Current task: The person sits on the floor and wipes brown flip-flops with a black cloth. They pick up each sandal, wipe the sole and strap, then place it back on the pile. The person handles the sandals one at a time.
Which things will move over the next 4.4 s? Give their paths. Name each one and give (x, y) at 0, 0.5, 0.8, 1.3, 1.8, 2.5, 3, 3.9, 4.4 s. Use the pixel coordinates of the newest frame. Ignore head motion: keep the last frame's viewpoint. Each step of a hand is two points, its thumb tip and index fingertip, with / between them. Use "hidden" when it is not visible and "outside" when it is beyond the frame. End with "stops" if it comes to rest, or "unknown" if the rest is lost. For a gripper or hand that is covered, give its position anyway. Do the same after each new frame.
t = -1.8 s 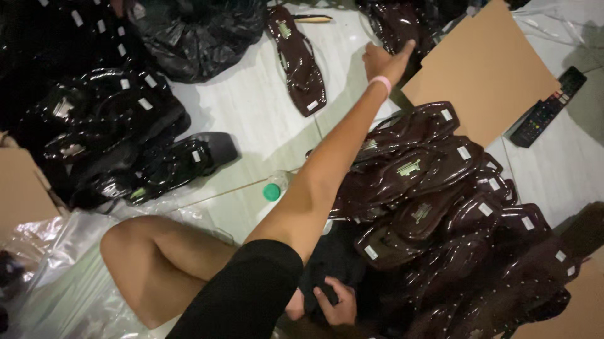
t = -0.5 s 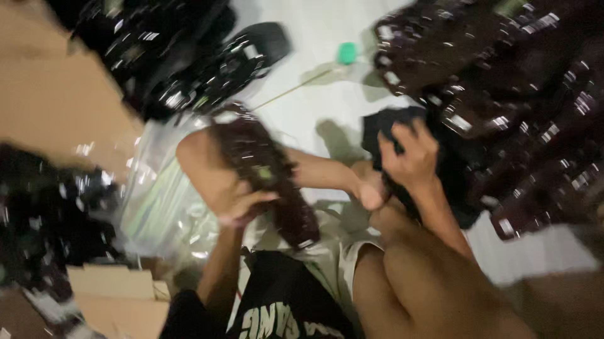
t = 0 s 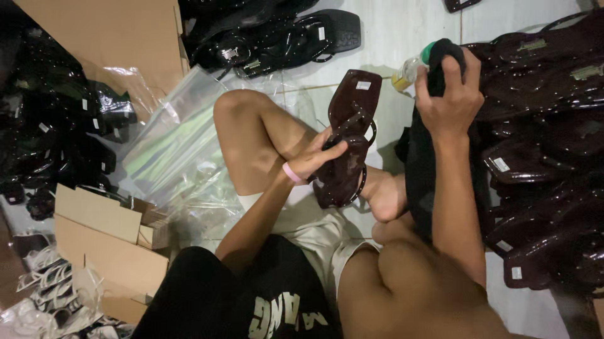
black cloth: (436, 141) (434, 143) (443, 138) (437, 142) (450, 133) (451, 151) (455, 153) (441, 162) (447, 161)
clear bottle with green cap: (413, 68) (426, 52) (486, 51) (445, 47) (436, 51) hidden hidden (410, 63) (410, 63)
glossy brown flip-flop: (351, 122) (338, 73) (317, 63) (298, 63) (356, 78) (416, 66) (431, 71) (346, 55) (338, 75)
glossy brown flip-flop: (340, 179) (345, 157) (343, 131) (357, 123) stops
left hand: (346, 144)/(352, 128) (353, 129)/(349, 90) (344, 86)/(338, 69) (296, 54)/(305, 47) (328, 108)/(374, 87) (363, 121)/(419, 93) (386, 141)/(423, 107) (346, 86)/(335, 72) (356, 128)/(340, 104)
right hand: (424, 71)/(442, 61) (473, 41)/(516, 27) (545, 46)/(558, 39) (516, 50)/(558, 49) (444, 89)/(453, 84) (406, 158)/(421, 143) (413, 151)/(425, 134) (433, 167)/(445, 154) (396, 165)/(401, 148)

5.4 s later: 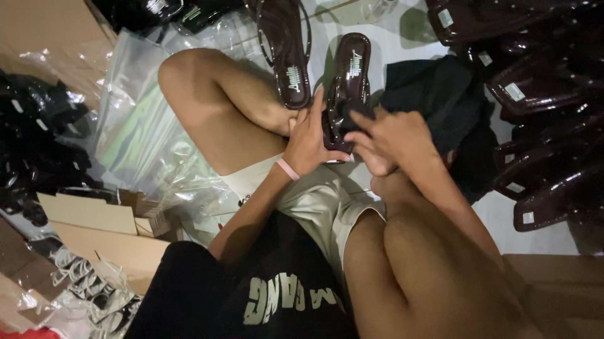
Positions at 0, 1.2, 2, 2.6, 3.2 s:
black cloth: (434, 108) (435, 103) (440, 102) (450, 107) (460, 106)
glossy brown flip-flop: (285, 47) (285, 47) (285, 47) (285, 47) (342, 20)
glossy brown flip-flop: (347, 94) (348, 95) (312, 108) (326, 58) (328, 102)
left hand: (350, 163)/(316, 89) (348, 162)/(319, 89) (323, 140)/(283, 103) (339, 66)/(281, 44) (307, 97)/(288, 75)
right hand: (350, 139)/(352, 114) (357, 135)/(363, 108) (380, 120)/(385, 100) stops

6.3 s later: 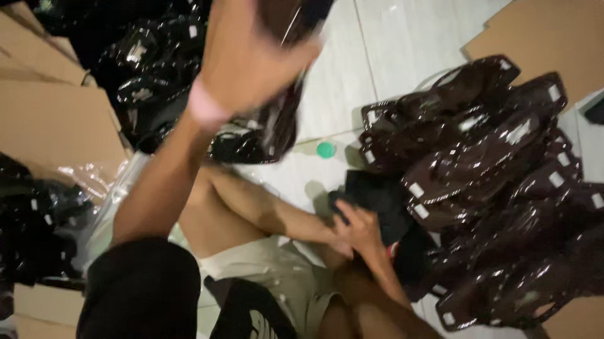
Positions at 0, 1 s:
black cloth: (382, 217) (350, 243)
clear bottle with green cap: (326, 153) (329, 181)
pair of glossy brown flip-flops: (288, 28) (228, 261)
left hand: (287, 95)/(253, 28) (232, 299)/(219, 274)
right hand: (339, 217)/(340, 202) (340, 181)/(364, 179)

